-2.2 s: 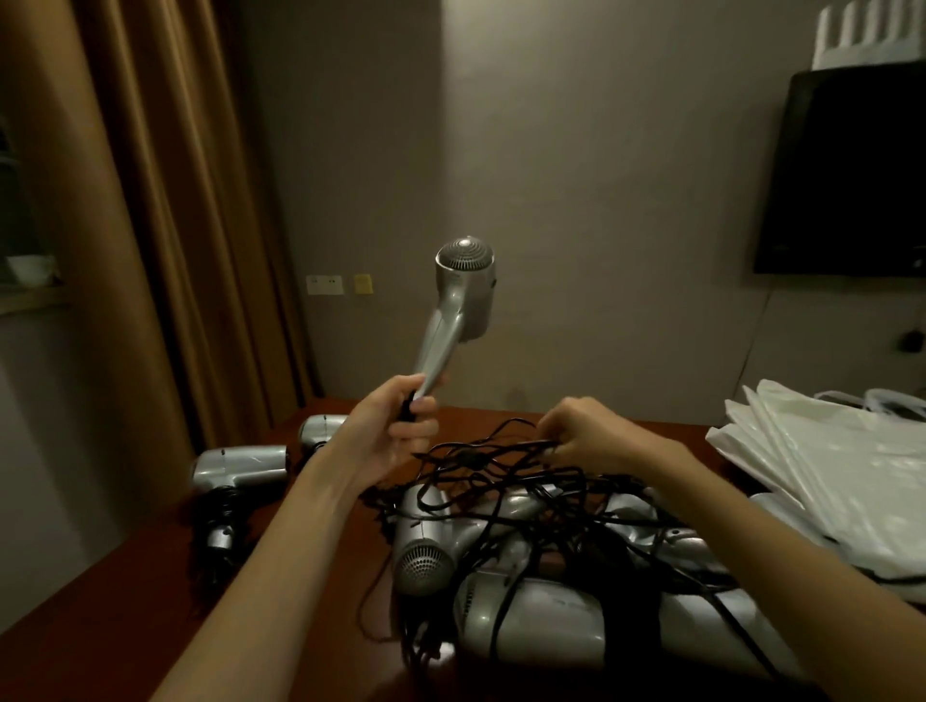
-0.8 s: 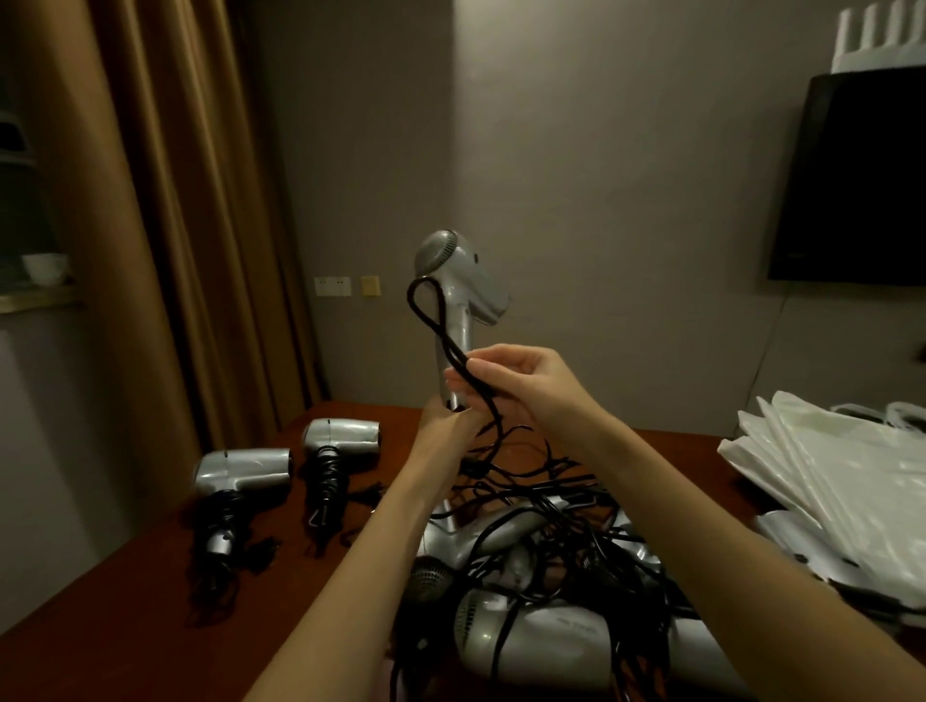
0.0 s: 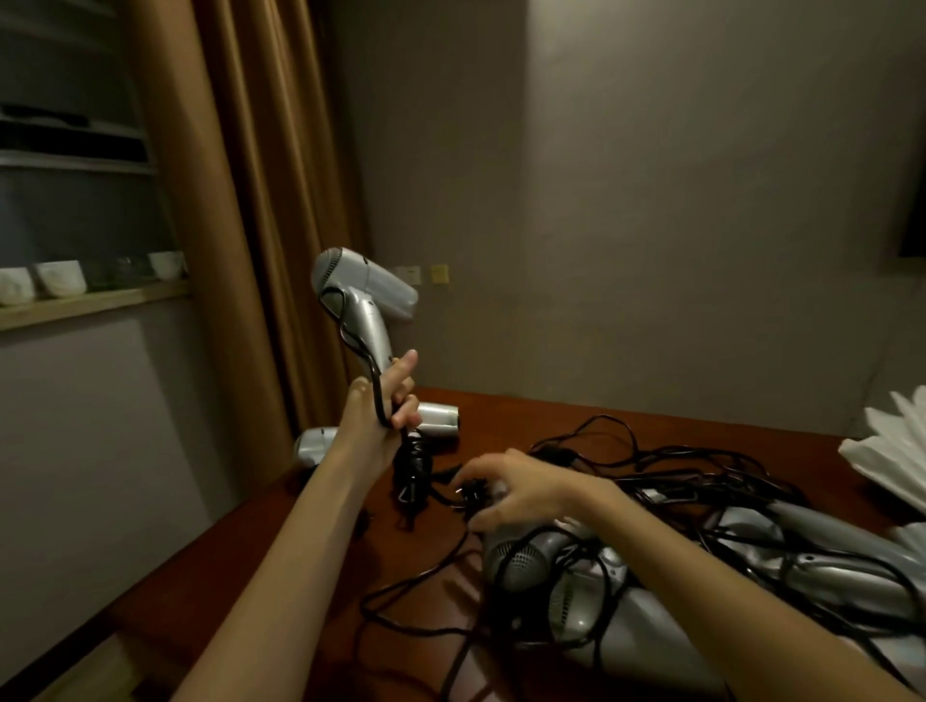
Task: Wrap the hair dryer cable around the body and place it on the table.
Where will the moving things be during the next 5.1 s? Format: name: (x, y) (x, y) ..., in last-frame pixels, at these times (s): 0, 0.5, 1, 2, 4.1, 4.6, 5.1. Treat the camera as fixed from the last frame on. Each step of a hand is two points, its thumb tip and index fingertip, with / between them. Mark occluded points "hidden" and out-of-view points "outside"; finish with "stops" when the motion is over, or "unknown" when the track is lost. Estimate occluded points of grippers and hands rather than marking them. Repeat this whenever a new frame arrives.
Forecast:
silver hair dryer with black cable: (359, 302) (427, 306) (429, 373) (341, 374) (708, 325) (620, 423) (605, 433)
left hand: (417, 354)/(398, 380) (440, 401)/(437, 416) (443, 473)/(452, 466) (360, 471)/(355, 483) (650, 450)/(669, 418) (634, 400)/(611, 398) (608, 413)/(580, 401)
right hand: (471, 521)/(454, 490) (504, 501)/(521, 501) (495, 464)/(501, 469) (421, 590)/(425, 573) (709, 403)/(718, 396) (725, 457)/(719, 410) (818, 450)/(811, 456)

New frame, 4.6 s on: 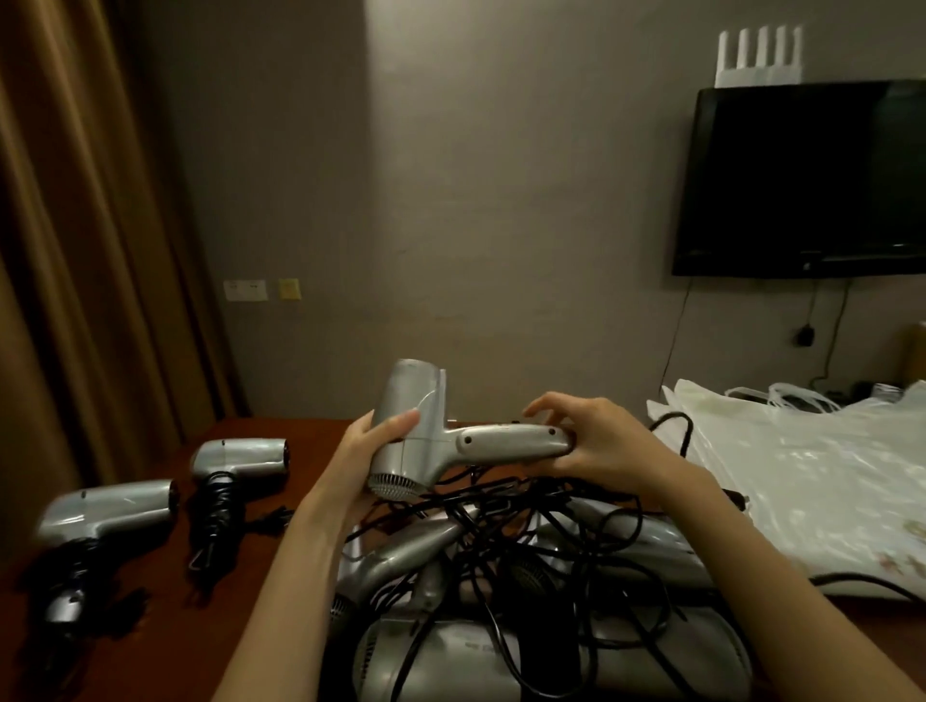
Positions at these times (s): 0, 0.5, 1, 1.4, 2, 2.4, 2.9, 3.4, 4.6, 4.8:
silver hair dryer with black cable: (430, 443) (417, 455) (397, 445) (378, 440) (404, 445) (408, 445) (425, 457) (440, 473) (440, 479) (446, 483)
left hand: (430, 419)/(427, 416) (409, 436)/(400, 422) (370, 440)/(351, 417) (355, 437)/(321, 415) (379, 445)/(363, 414) (389, 436)/(371, 412) (402, 444)/(417, 433) (434, 472)/(419, 429) (412, 468)/(433, 449) (427, 495)/(454, 459)
right hand: (525, 464)/(521, 419) (599, 446)/(596, 452) (605, 454)/(597, 466) (625, 477)/(650, 482) (622, 486)/(640, 490) (588, 378)/(564, 386) (505, 468)/(527, 505) (572, 404)/(564, 410) (576, 463)/(573, 481) (593, 461)/(598, 472)

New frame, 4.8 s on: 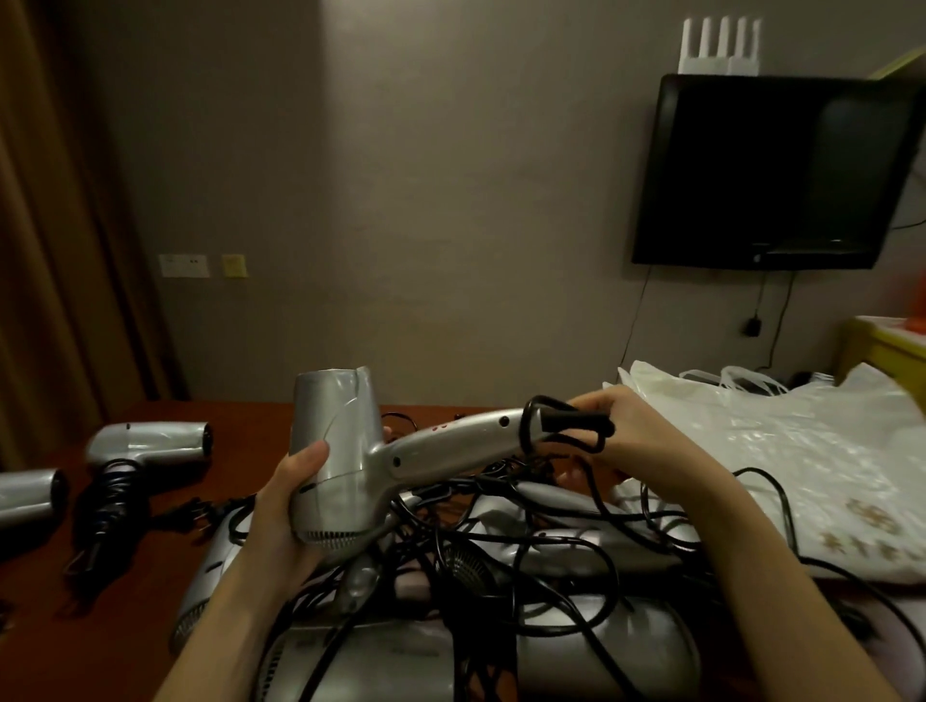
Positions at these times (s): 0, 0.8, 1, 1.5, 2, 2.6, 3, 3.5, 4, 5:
silver hair dryer with black cable: (370, 466) (395, 480) (373, 468) (323, 439) (321, 430) (368, 494) (379, 481) (372, 461) (339, 441) (335, 438)
left hand: (341, 480)/(385, 440) (380, 476)/(372, 422) (358, 458)/(351, 416) (298, 423)/(284, 404) (283, 412)/(278, 395) (311, 521)/(384, 475) (355, 478)/(372, 433) (353, 459)/(352, 407) (318, 434)/(318, 400) (308, 420)/(320, 401)
right hand: (541, 441)/(546, 453) (536, 395)/(547, 382) (546, 348)/(533, 392) (506, 373)/(492, 386) (470, 457)/(476, 478) (481, 470)/(481, 475) (551, 400)/(548, 400) (497, 393)/(487, 391) (482, 420)/(460, 410) (449, 450)/(454, 451)

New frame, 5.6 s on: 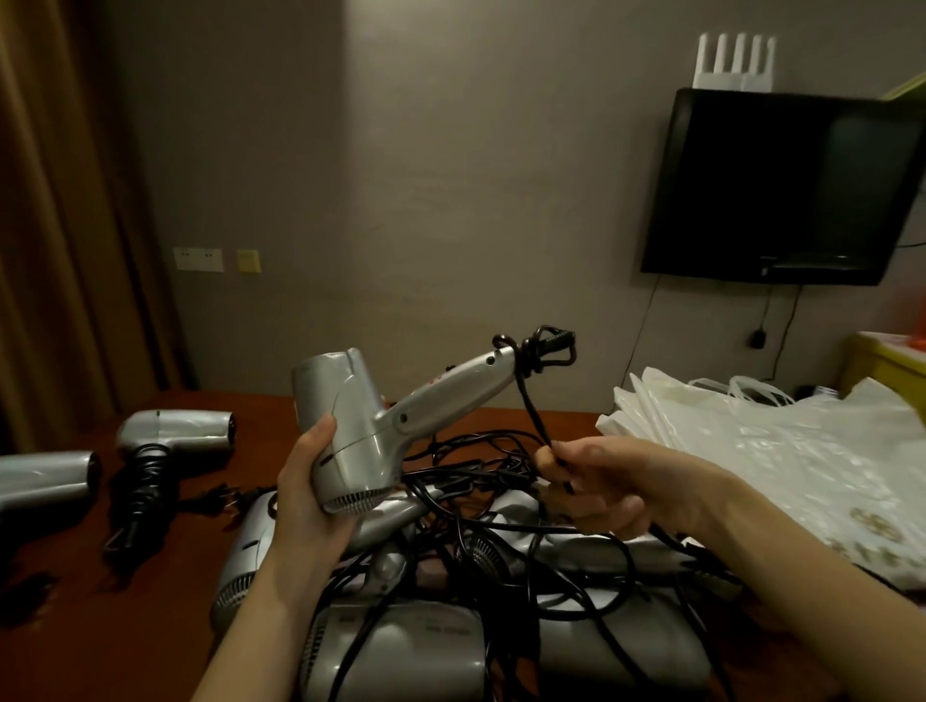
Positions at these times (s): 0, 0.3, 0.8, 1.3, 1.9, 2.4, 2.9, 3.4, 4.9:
silver hair dryer with black cable: (376, 431) (390, 441) (397, 448) (413, 455) (371, 430) (373, 428) (396, 457) (412, 486) (374, 430)
left hand: (336, 423)/(370, 399) (362, 417)/(384, 407) (379, 446)/(374, 392) (396, 451)/(389, 397) (350, 427)/(342, 391) (351, 434)/(360, 395) (368, 460)/(394, 419) (390, 482)/(404, 432) (350, 425)/(336, 388)
right hand: (548, 446)/(553, 478) (535, 464)/(577, 500) (553, 377)/(545, 397) (524, 386)/(561, 398) (553, 462)/(504, 417) (493, 459)/(466, 452) (515, 436)/(522, 407) (562, 441)/(542, 442) (472, 468)/(443, 461)

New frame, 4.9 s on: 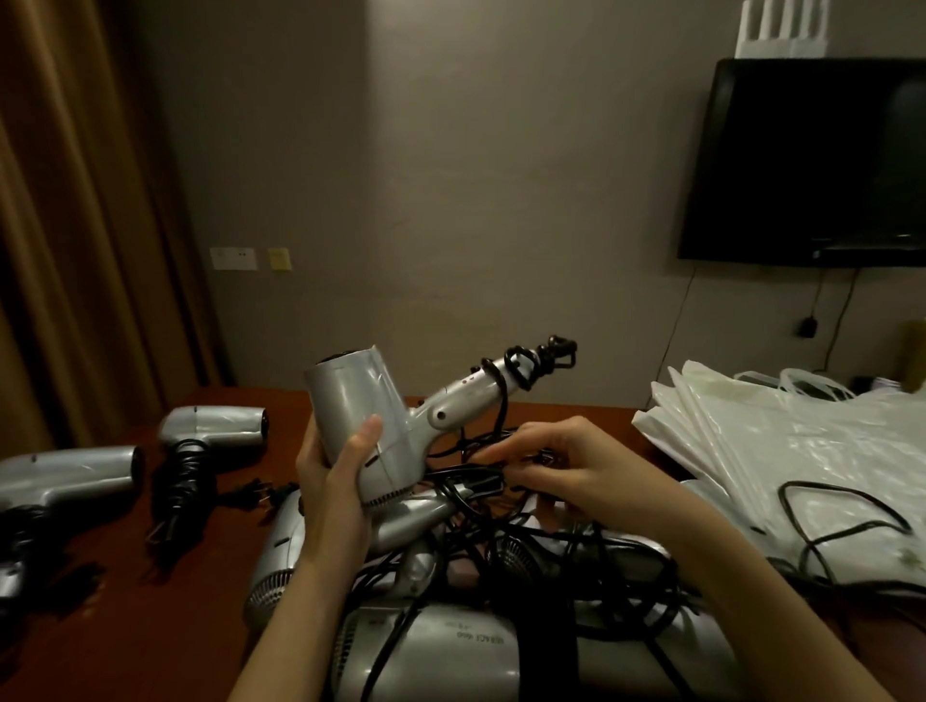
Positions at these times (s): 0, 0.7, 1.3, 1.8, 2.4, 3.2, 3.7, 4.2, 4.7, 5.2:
silver hair dryer with black cable: (401, 428) (414, 450) (434, 478) (455, 473) (422, 446) (408, 437) (428, 462) (462, 502) (469, 493) (448, 469)
left hand: (377, 424)/(362, 386) (376, 461)/(427, 425) (405, 491)/(419, 423) (446, 477)/(437, 408) (414, 442)/(396, 396) (393, 429)/(394, 401) (401, 455)/(437, 429) (439, 510)/(445, 437) (462, 490)/(456, 428) (433, 467)/(429, 412)
right hand: (502, 469)/(473, 461) (565, 424)/(585, 433) (584, 426)/(643, 450) (583, 394)/(589, 402) (563, 431)/(543, 438) (532, 459)/(520, 466) (529, 491)/(538, 484) (561, 455)/(630, 466) (599, 456)/(605, 456) (590, 430)/(573, 445)

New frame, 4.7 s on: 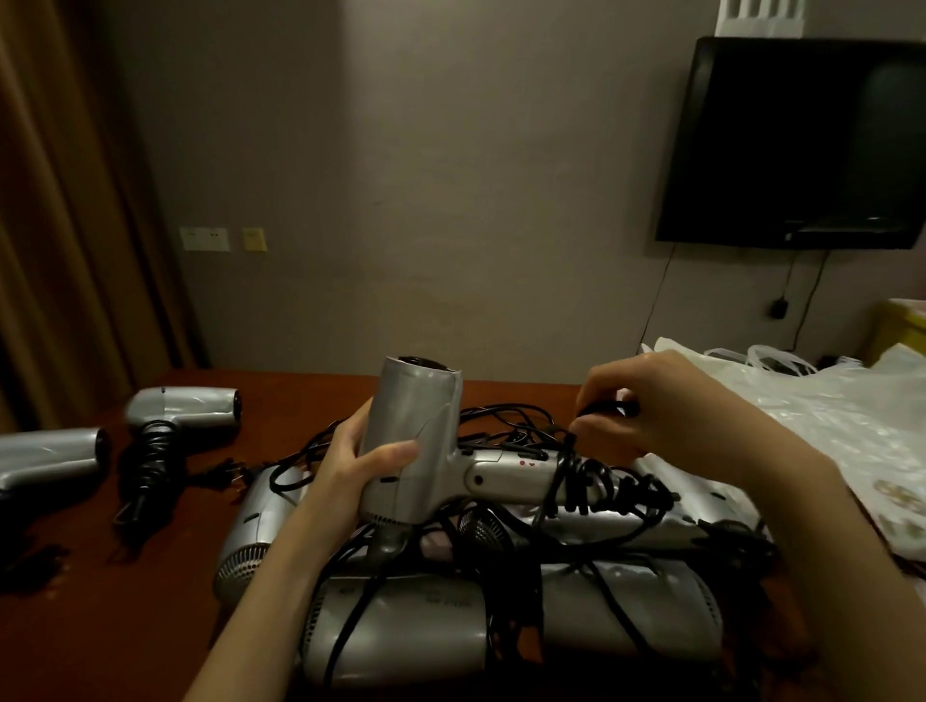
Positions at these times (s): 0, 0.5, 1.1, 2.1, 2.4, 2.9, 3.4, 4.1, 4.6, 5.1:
silver hair dryer with black cable: (438, 463) (418, 441) (409, 430) (393, 415) (416, 433) (382, 413) (396, 410) (427, 459) (422, 428) (412, 421)
left hand: (429, 459)/(426, 402) (402, 438)/(400, 386) (399, 425)/(385, 374) (384, 427)/(376, 373) (386, 430)/(402, 386) (356, 406)/(365, 373) (377, 409)/(368, 370) (401, 450)/(419, 402) (404, 432)/(396, 375) (405, 417)/(382, 359)
right hand: (566, 426)/(572, 426) (557, 401)/(541, 415) (576, 426)/(557, 430) (504, 465)/(496, 481) (529, 455)/(516, 466) (538, 370)/(533, 406) (481, 439)/(463, 470) (558, 407)/(591, 450) (541, 371)/(547, 403) (534, 369)/(517, 397)

